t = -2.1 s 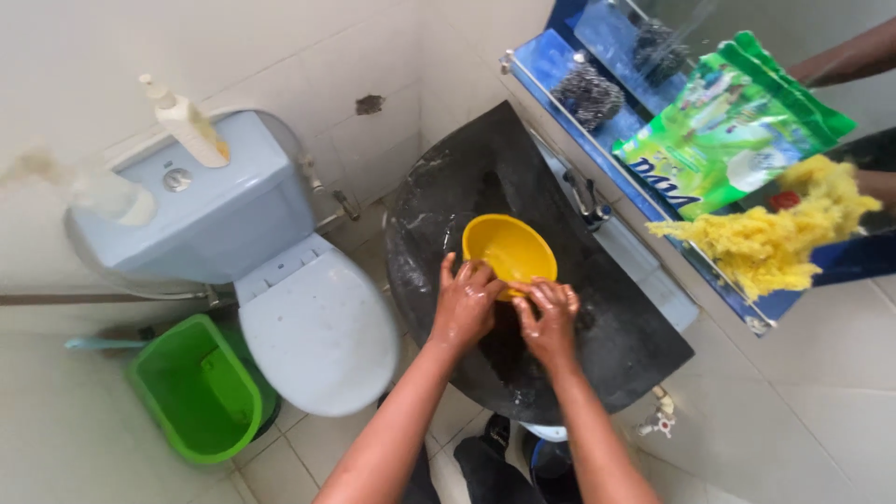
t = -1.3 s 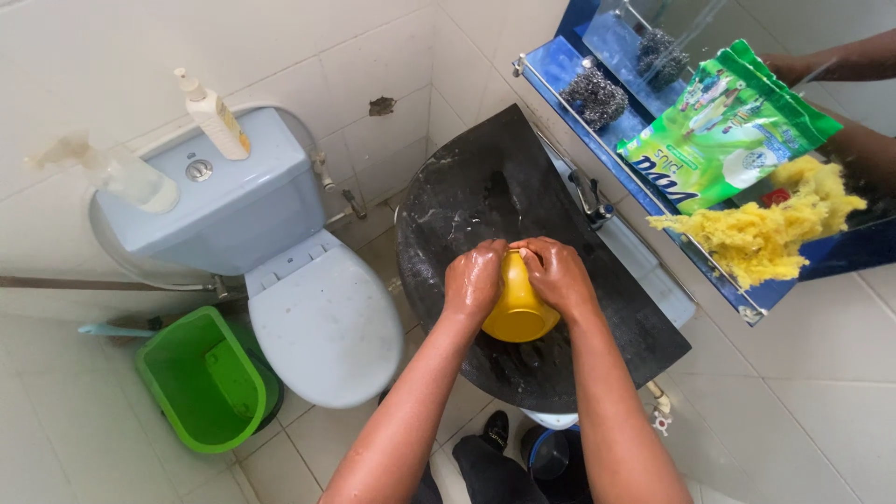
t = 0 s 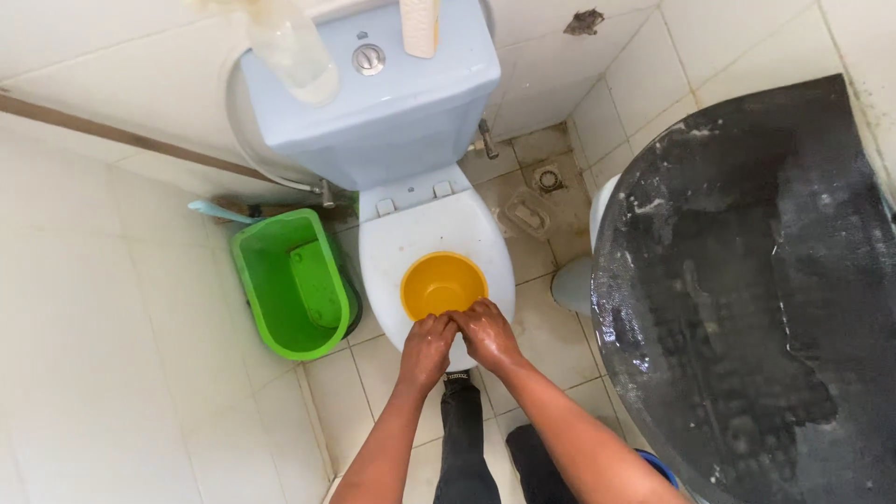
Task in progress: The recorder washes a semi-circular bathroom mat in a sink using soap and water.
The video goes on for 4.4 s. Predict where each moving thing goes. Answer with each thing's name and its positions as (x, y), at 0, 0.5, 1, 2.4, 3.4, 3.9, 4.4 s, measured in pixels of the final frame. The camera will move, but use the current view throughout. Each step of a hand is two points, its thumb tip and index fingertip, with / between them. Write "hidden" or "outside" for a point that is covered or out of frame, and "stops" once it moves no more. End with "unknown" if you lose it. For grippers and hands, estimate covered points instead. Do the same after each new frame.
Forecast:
black semi-circular bathroom mat: (756, 308) (756, 308) (756, 308) (727, 330) (685, 332) (687, 361) (696, 342)
left hand: (439, 341)/(456, 324) (432, 341)/(446, 326) (650, 333)/(679, 294) (667, 229)/(659, 175) (699, 266)/(742, 219) (708, 277)/(722, 220) (711, 242)/(726, 179)
right hand: (468, 329)/(450, 313) (465, 327)/(447, 311) (659, 355)/(670, 317) (678, 344)/(695, 299) (673, 299)/(697, 269) (699, 327)/(711, 312) (754, 275)/(747, 262)

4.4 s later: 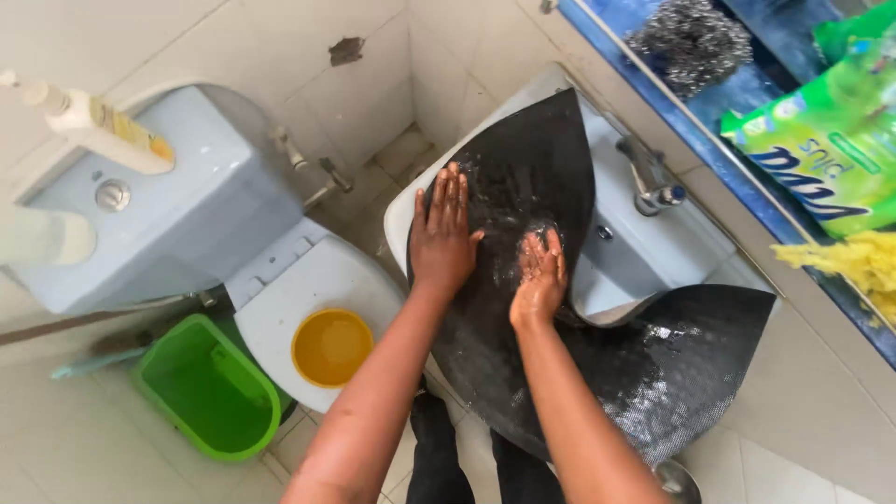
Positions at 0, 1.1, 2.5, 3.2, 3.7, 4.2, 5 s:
black semi-circular bathroom mat: (521, 322) (519, 327) (525, 347) (525, 346) (530, 352) (552, 321) (575, 291)
left hand: (480, 231)/(456, 173) (481, 264)/(473, 215) (599, 431)/(592, 382) (499, 335)/(487, 303) (494, 330)/(482, 300) (495, 335)/(492, 301) (512, 314)/(483, 273)
right hand: (542, 239)/(544, 222) (456, 292)/(445, 285) (626, 362)/(612, 358) (581, 315)/(568, 307) (587, 330)/(602, 303) (602, 293)/(610, 284) (663, 224)/(688, 223)

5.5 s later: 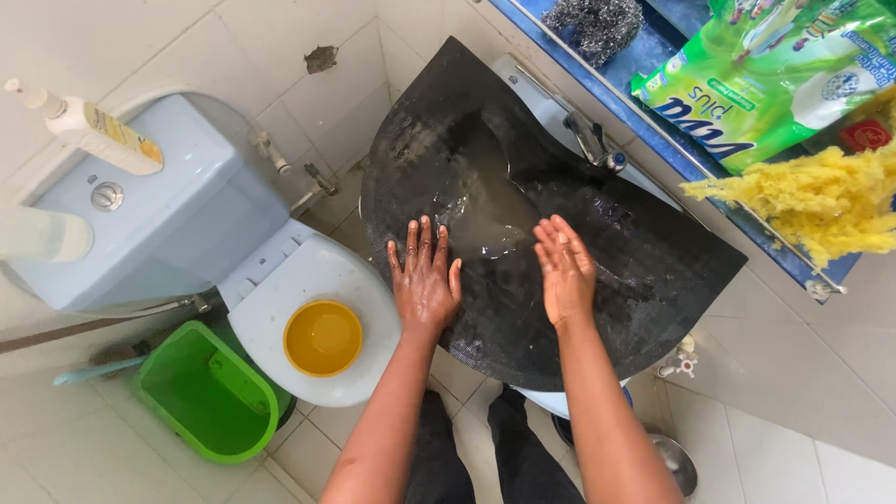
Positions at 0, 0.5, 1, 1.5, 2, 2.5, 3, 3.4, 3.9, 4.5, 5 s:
black semi-circular bathroom mat: (518, 245) (529, 236) (532, 236) (535, 235) (534, 249) (523, 255) (525, 263) (526, 269) (524, 276) (536, 274) (536, 279)
left hand: (459, 263)/(441, 230) (441, 263)/(416, 221) (450, 267)/(432, 237) (449, 266)/(426, 221) (450, 266)/(427, 221) (444, 256)/(428, 215) (446, 263)/(428, 225) (454, 268)/(443, 230) (497, 294)/(472, 249) (691, 322)/(714, 282) (686, 389)/(714, 352)
right hand: (564, 236)/(557, 218) (416, 202)/(390, 209) (382, 207)/(369, 168) (419, 130)/(433, 84) (435, 191)/(462, 144) (505, 274)/(543, 233) (463, 300)/(491, 265) (519, 391)/(548, 344) (550, 382)/(551, 347) (555, 399)/(557, 374) (561, 389)/(569, 347)

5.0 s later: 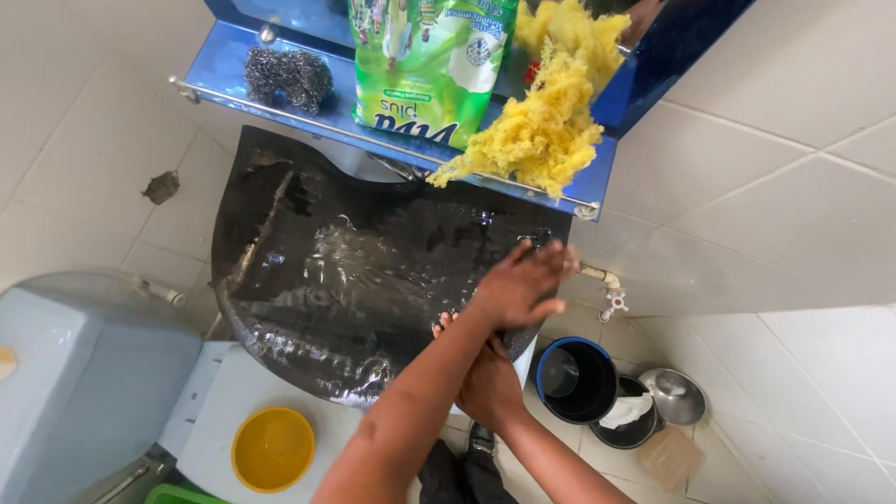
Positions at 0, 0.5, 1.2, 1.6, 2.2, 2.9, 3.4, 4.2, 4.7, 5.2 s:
black semi-circular bathroom mat: (385, 280) (376, 274) (392, 274) (391, 268) (372, 260) (367, 266) (371, 259) (366, 262) (370, 265) (374, 253)
left hand: (564, 308)/(574, 263) (531, 336)/(539, 290) (356, 184)/(322, 157) (393, 284)/(362, 234) (299, 277)/(270, 245) (294, 288)/(265, 253) (291, 287)/(258, 252) (339, 312)/(333, 257) (344, 323)/(326, 284) (273, 240)/(234, 205)
right hand: (449, 366)/(439, 326) (435, 371)/(429, 322) (450, 356)/(432, 317) (441, 351)/(427, 320) (326, 268)/(326, 225) (324, 194)/(309, 150) (395, 209)/(386, 160) (380, 266)/(352, 221) (347, 315)/(335, 281) (412, 222)/(415, 168)

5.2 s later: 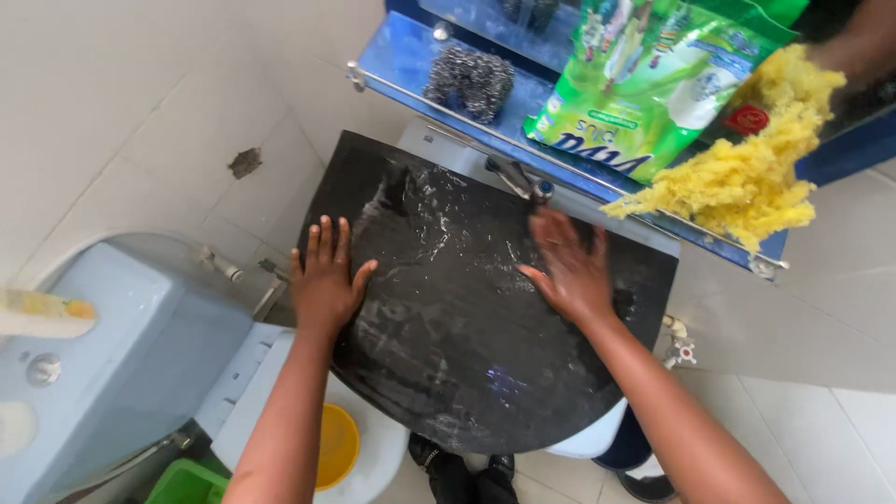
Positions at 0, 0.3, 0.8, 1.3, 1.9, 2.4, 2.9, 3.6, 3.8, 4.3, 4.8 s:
black semi-circular bathroom mat: (479, 297) (462, 309) (461, 311) (459, 300) (463, 304) (464, 299) (473, 304) (507, 311) (483, 311) (476, 316) (472, 323)
left hand: (374, 263)/(342, 219) (398, 309)/(361, 272) (407, 329)/(381, 303) (404, 326)/(373, 288) (406, 328)/(374, 292) (410, 329)/(386, 298) (415, 329)/(390, 292) (477, 323)/(455, 287) (504, 364)/(481, 325) (479, 363)/(465, 328) (484, 392)/(451, 358)
right hand: (524, 271)/(541, 217) (465, 356)/(472, 307) (345, 306)/(323, 273) (309, 260)/(309, 241) (343, 193)/(353, 182) (309, 277)/(301, 254) (400, 300)/(390, 262) (527, 380)/(523, 328) (505, 339)/(507, 296) (504, 398)/(493, 363) (501, 373)/(486, 344)

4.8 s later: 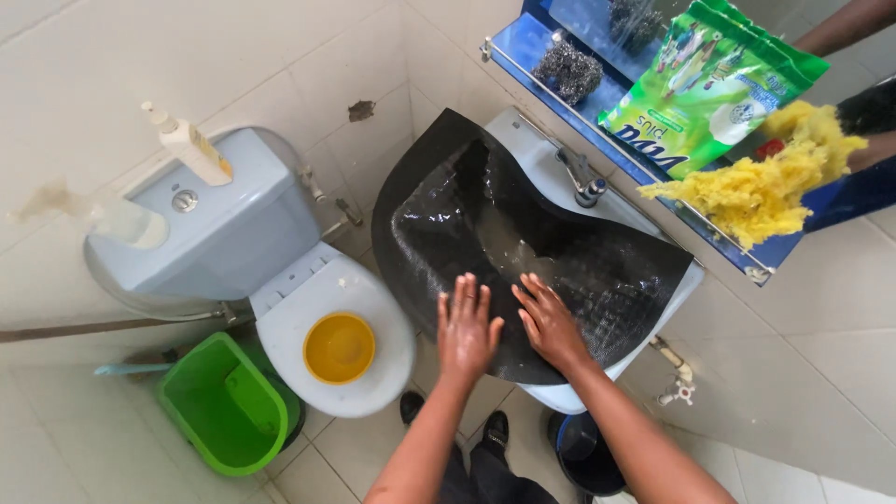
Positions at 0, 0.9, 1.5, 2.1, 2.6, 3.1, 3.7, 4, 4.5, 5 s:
black semi-circular bathroom mat: (511, 266) (515, 274) (509, 291) (505, 305) (508, 311) (515, 309) (561, 342) (562, 364) (615, 344) (734, 278)
left hand: (504, 324)/(485, 289) (497, 310)/(480, 272) (546, 257)/(524, 218) (525, 267)/(507, 229) (530, 280)/(525, 254) (531, 277)/(568, 241) (530, 199)/(544, 187) (513, 209)/(529, 193) (558, 159)/(581, 133) (669, 106)/(693, 83)
right hand: (522, 314)/(517, 287) (495, 305)/(492, 273) (548, 320)/(546, 287) (553, 297)/(553, 273) (540, 287)/(545, 263) (571, 277)/(574, 253) (628, 284)/(629, 259) (642, 304)/(643, 275) (759, 305)/(764, 265) outside

